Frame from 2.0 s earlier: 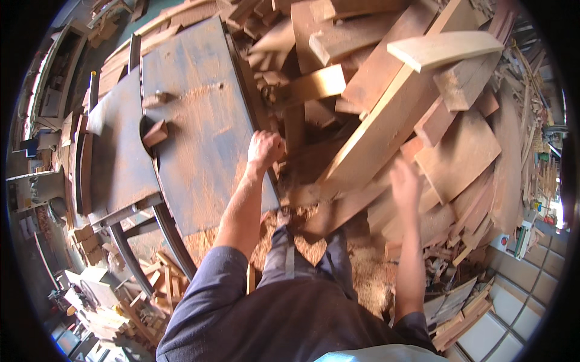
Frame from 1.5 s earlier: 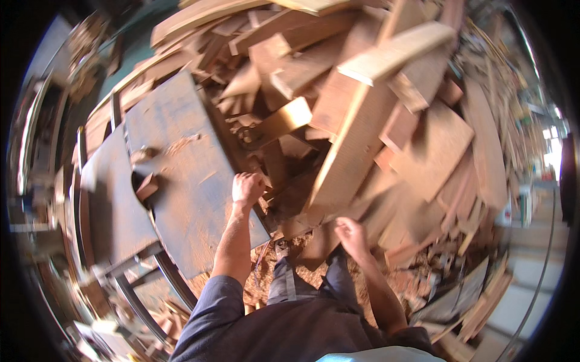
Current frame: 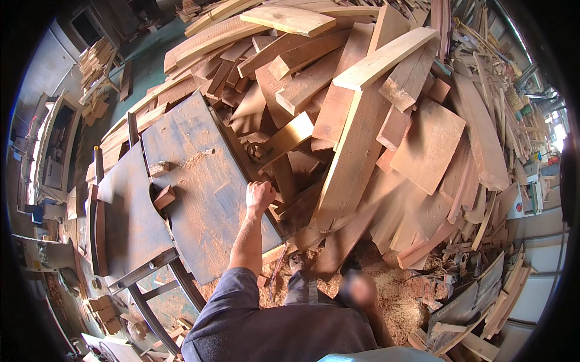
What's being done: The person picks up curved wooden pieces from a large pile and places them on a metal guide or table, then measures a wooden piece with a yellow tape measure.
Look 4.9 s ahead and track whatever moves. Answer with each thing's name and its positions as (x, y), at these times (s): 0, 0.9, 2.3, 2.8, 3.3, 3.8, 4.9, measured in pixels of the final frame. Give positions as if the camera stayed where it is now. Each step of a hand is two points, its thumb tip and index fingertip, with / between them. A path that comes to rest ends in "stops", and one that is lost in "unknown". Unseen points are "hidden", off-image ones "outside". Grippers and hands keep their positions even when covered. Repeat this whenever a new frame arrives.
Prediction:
right hand: (351, 283)/(353, 277) (366, 259)/(368, 253) (323, 223)/(324, 216) (333, 236)/(335, 229) (337, 251)/(339, 244) (310, 160)/(308, 159) (264, 50)/(264, 57)

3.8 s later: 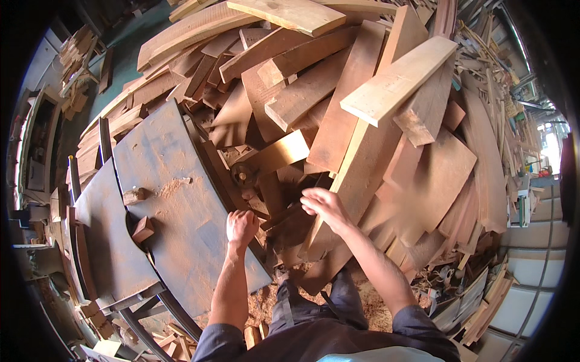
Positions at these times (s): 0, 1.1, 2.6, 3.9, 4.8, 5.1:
long curved plank with knot holes: (269, 47) (265, 46) (360, 268) outside (186, 313) (193, 277)
left hand: (255, 216)/(251, 220) (257, 221)/(255, 226) (326, 208)/(340, 209) outside (166, 294)/(171, 286) (158, 302)/(154, 299)
right hand: (305, 199)/(302, 194) (253, 49)/(253, 57) outside (424, 344)/(436, 343) (309, 355)/(309, 336) (300, 346)/(307, 321)

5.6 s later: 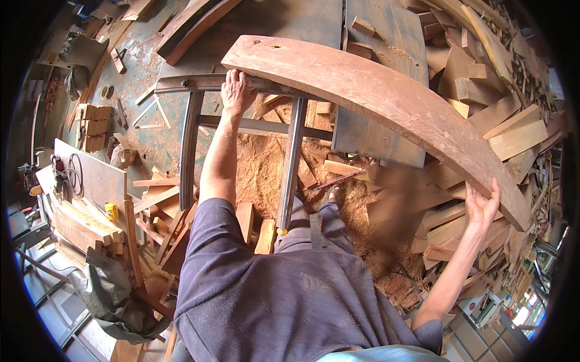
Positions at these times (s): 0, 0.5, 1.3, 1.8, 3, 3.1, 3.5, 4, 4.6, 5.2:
long curved plank with knot holes: (385, 98) (371, 119) (357, 187) (351, 200) (351, 216) (347, 194) (340, 191) (318, 187) (326, 185) (316, 177)
metal sliding saw table: (272, 20) (270, 34) (269, 104) (264, 117) stops
left hand: (255, 87)/(244, 74) (245, 111)/(239, 99) (231, 125)/(222, 133) (192, 169)/(195, 164) (182, 171)/(186, 169) (192, 154)/(192, 151) (206, 151)/(203, 150) (271, 214)/(274, 184) (254, 197)/(260, 171) (254, 187)/(264, 164)
right hand: (494, 177)/(486, 170) (478, 196)/(471, 188) (463, 226)/(455, 217) (476, 232)/(471, 213) (470, 223)/(465, 216) (464, 225)/(454, 207) (440, 215)/(427, 205) (426, 211)/(412, 204) (417, 204)/(404, 199) (408, 196)/(395, 195)

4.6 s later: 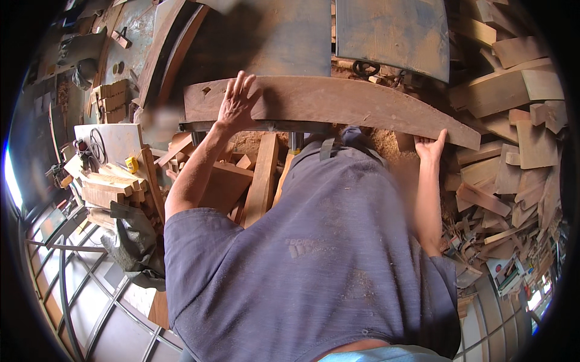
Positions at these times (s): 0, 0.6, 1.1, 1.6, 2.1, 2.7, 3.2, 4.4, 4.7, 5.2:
long curved plank with knot holes: (337, 100) (336, 92) (339, 89) (357, 115) (324, 109) (312, 89) (312, 88) (293, 66) stops
metal sliding saw table: (263, 41) (263, 41) (263, 41) (263, 41) (263, 41) (263, 41) (259, 29) (266, 8) stops
left hand: (259, 119)/(261, 91) (257, 108)/(265, 83) (261, 103)/(266, 80) (265, 97)/(268, 85) (233, 105)/(235, 86) (235, 106)/(232, 85) (230, 110)/(227, 85) (224, 100)/(213, 83) (140, 129)/(131, 130) (143, 153)/(137, 154)
right hand: (446, 130)/(432, 124) (435, 119)/(421, 118) (441, 121)/(427, 120) (449, 131)/(434, 128) (417, 123)/(402, 126) (412, 115)/(397, 114) (395, 109)/(382, 106) (356, 135)/(349, 137) (359, 135)/(355, 137) (333, 140)/(334, 138)

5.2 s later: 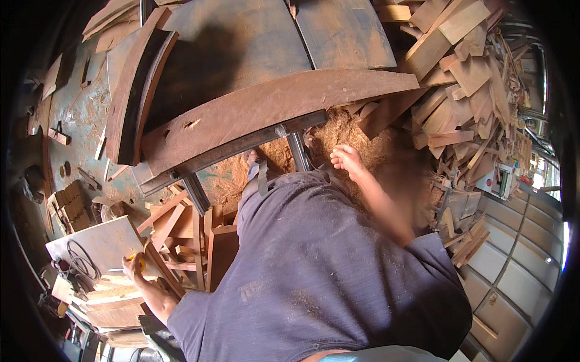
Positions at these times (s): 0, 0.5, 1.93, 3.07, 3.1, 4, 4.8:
yellow tape measure: (136, 262) (267, 160) (333, 129) (351, 92) (351, 92) (346, 92) (345, 152)
left hand: (139, 257)/(130, 261) (261, 155)/(256, 150) (143, 170)/(137, 171) (142, 167)/(138, 170) (142, 167)/(138, 170) (137, 164)/(137, 168) (264, 142)/(247, 110)
right hand: (333, 148)/(330, 147) (273, 177)/(259, 144) (338, 134)/(325, 115) (349, 100)/(339, 84) (349, 100)/(339, 84) (343, 100)/(335, 86) (343, 163)/(337, 139)

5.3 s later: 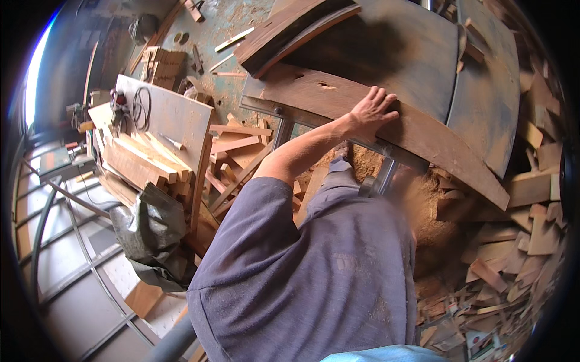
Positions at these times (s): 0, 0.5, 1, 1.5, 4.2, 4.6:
long curved plank with knot holes: (394, 120) (403, 123) (404, 122) (397, 139) hidden hidden
yellow tape measure: (427, 209) (437, 207) (446, 206) (447, 199) hidden hidden
short curved reddish wooden piece: (281, 25) (281, 25) (281, 25) (281, 25) (272, 1) (286, 19)
left hand: (375, 139)/(395, 112) (379, 143)/(399, 113) (381, 131)/(389, 101) (377, 145)/(382, 117) (284, 7)/(270, 2) (323, 87)/(323, 61)
right hand: (414, 230)/(415, 224) (423, 223)/(421, 220) (457, 195)/(451, 190) (461, 188)/(454, 181) unknown

